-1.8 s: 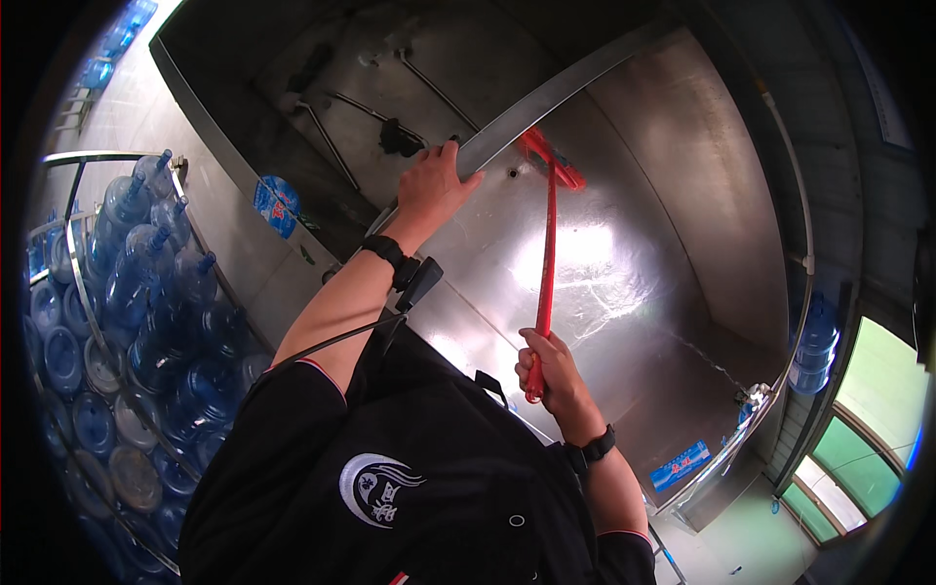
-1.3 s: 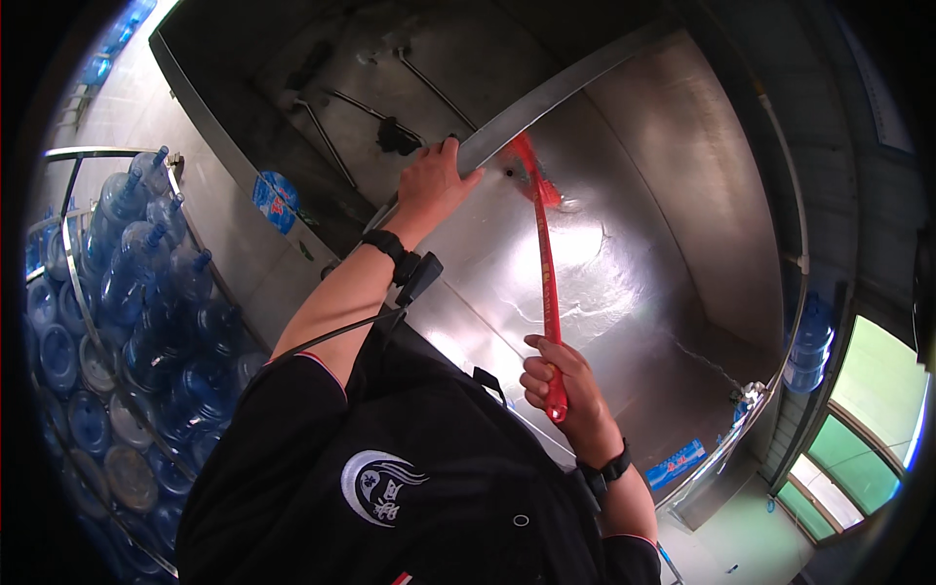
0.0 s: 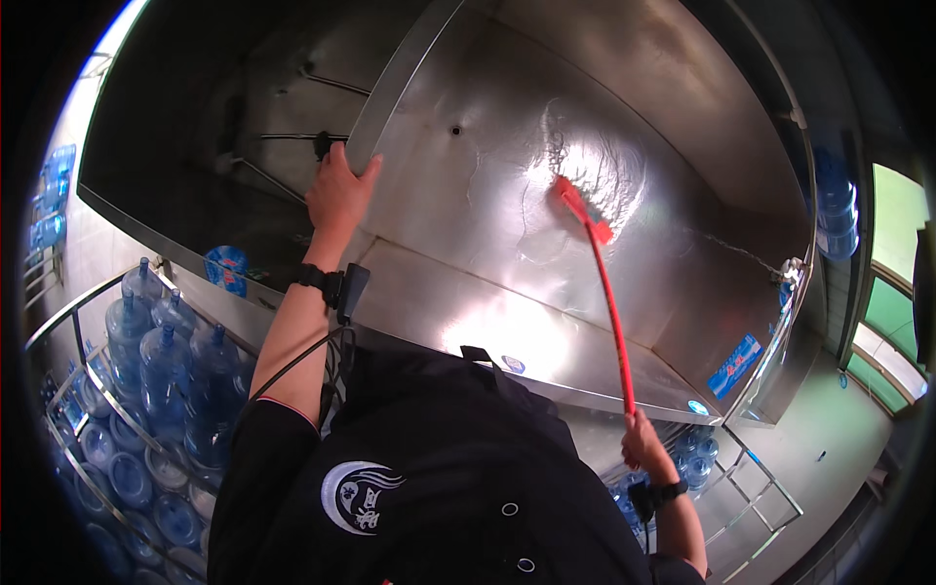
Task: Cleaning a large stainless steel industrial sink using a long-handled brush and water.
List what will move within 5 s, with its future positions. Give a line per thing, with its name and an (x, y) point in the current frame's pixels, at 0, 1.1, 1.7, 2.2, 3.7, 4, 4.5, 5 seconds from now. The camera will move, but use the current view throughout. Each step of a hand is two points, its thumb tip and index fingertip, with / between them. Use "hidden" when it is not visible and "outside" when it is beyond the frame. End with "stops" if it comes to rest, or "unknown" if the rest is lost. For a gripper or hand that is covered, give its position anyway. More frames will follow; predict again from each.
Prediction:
red long-handled scrub brush: (608, 292) (492, 172) (489, 171) (508, 199) (560, 277) (558, 245) (551, 150) (547, 209)
right hand: (626, 413)/(627, 420) (493, 259)/(497, 258) (491, 258)/(496, 254) (530, 311)/(535, 296) (612, 438)/(608, 429) (630, 429)/(623, 419) (557, 239)/(564, 244) (611, 361)/(609, 357)

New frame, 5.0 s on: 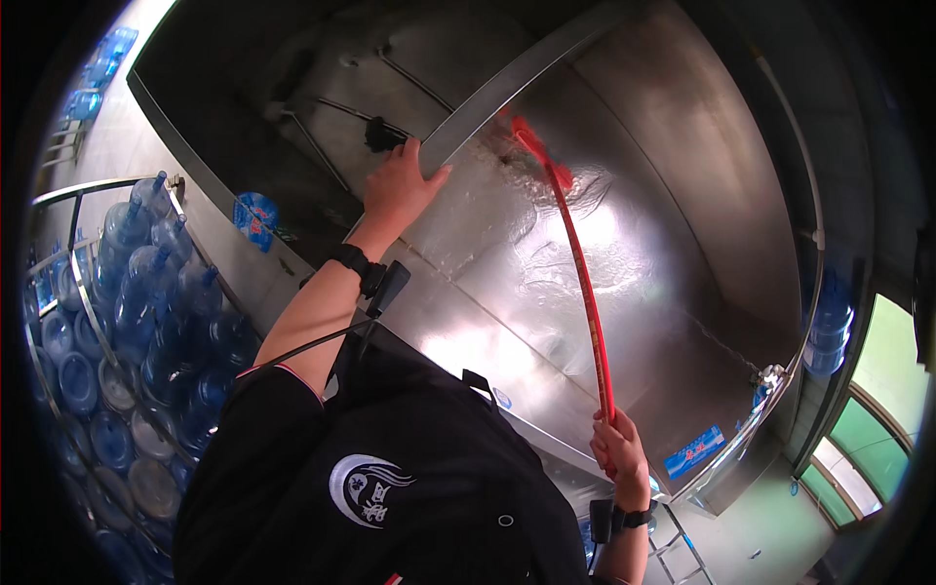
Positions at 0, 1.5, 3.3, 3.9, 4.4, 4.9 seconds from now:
red long-handled scrub brush: (581, 266) (573, 247) (570, 243) (559, 242) stops
right hand: (598, 418)/(597, 414) (553, 357)/(555, 358) (548, 352)/(552, 350) (542, 360)/(549, 353) stops

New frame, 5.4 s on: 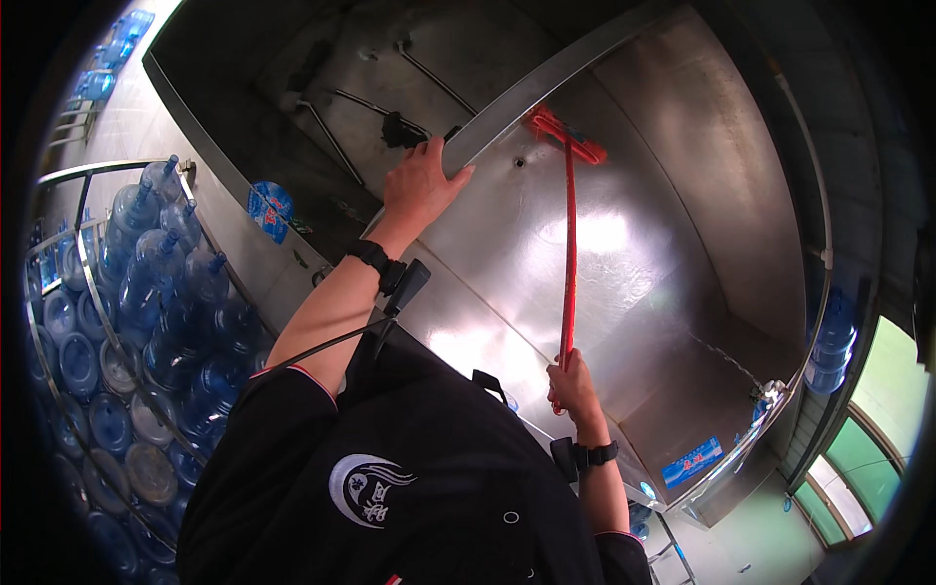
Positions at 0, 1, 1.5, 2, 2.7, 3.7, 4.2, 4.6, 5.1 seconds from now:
red long-handled scrub brush: (572, 246) (572, 249) (571, 250) (627, 266) (601, 369) (594, 186) (591, 192) stops
right hand: (552, 368)/(560, 362) (551, 369)/(559, 363) (550, 368)/(558, 362) (603, 370)/(602, 373) (575, 478)/(575, 486) (574, 248)/(564, 254) (570, 259)/(558, 266) stops

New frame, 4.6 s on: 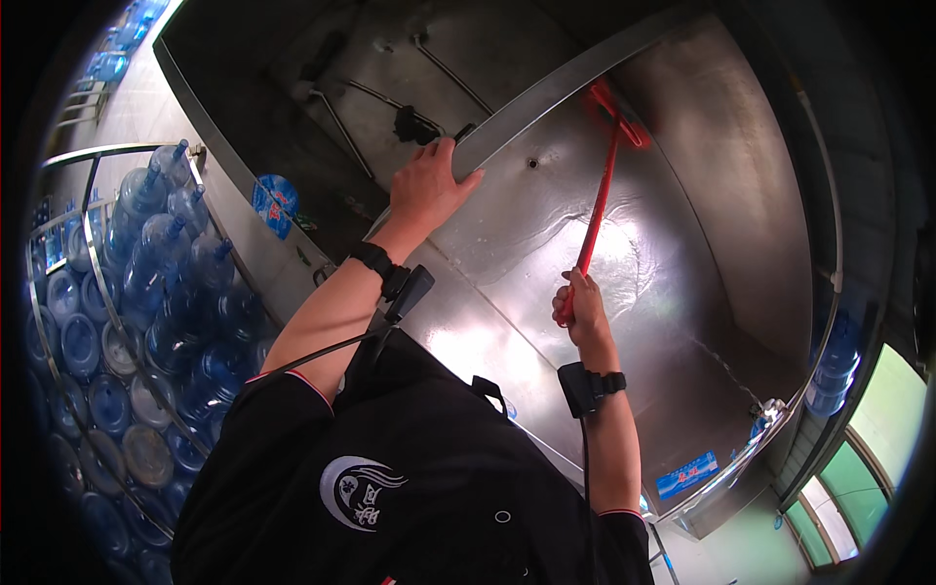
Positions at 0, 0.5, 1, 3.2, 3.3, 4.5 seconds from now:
red long-handled scrub brush: (601, 200) (600, 200) (599, 201) (634, 313) (640, 295) (587, 225)
right hand: (575, 269)/(563, 275) (572, 271)/(560, 276) (569, 271)/(559, 277) (621, 470)/(626, 445) (631, 448)/(632, 427) (548, 279)/(554, 267)

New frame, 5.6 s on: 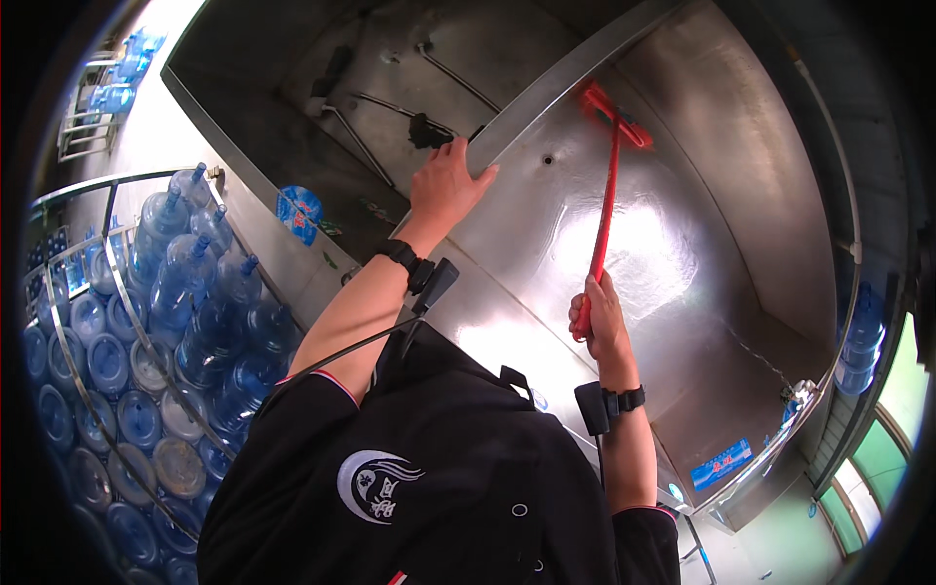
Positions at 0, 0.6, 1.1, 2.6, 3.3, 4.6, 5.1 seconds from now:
red long-handled scrub brush: (607, 209) (609, 213) (604, 216) (609, 266) (628, 309) (618, 425) (662, 307)
left hand: (490, 170)/(462, 150) (491, 169)/(461, 147) (492, 168)/(462, 146) (491, 168)/(462, 146) (489, 166)/(458, 142) (484, 157)/(451, 130) (462, 157)/(433, 126)
right hand: (591, 277)/(585, 275) (591, 286)/(587, 280) (583, 290)/(581, 285) (595, 391)/(612, 358) (641, 454)/(657, 418) (614, 513)/(604, 510) (633, 363)/(629, 367)

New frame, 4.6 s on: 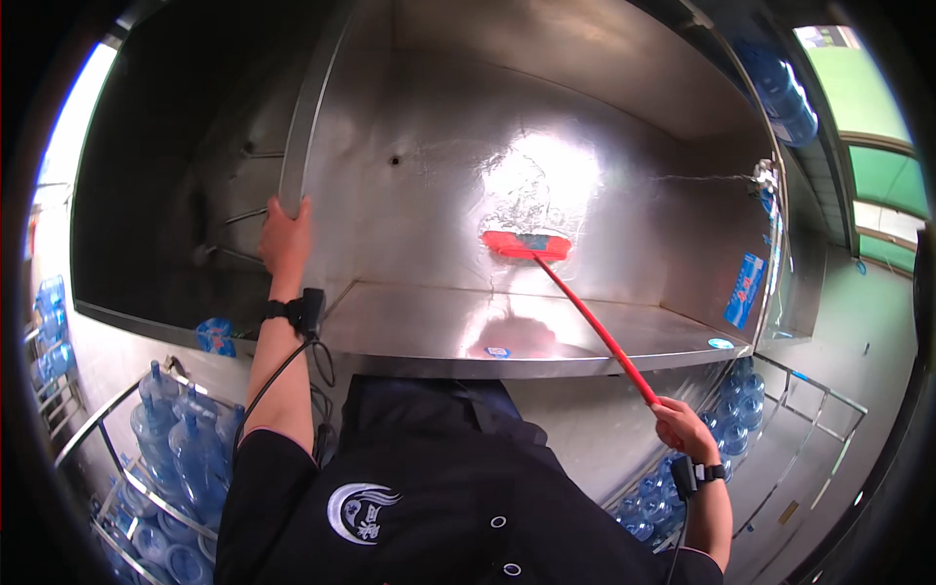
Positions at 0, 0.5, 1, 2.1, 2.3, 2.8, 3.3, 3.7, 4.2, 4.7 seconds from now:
red long-handled scrub brush: (597, 325) (554, 197) (555, 250) (596, 315) (613, 308) (623, 271) (651, 308) (667, 346) (608, 311) (591, 328)
left hand: (308, 199)/(277, 199) (293, 212)/(261, 207) (527, 301)/(515, 292) (598, 402)/(607, 390) (632, 395)/(631, 381) (649, 358)/(642, 354) (678, 390)/(662, 378) (673, 408)/(665, 400) (628, 397)/(627, 386) (474, 467)/(478, 447)
right hand: (657, 404)/(648, 408) (569, 262)/(571, 269) (607, 302)/(599, 300) (767, 200)/(773, 197) (755, 178)/(760, 179) (753, 167)/(754, 169) (745, 198)/(747, 197) (657, 290)/(649, 276) (600, 294)/(589, 307) (614, 333)/(613, 333)

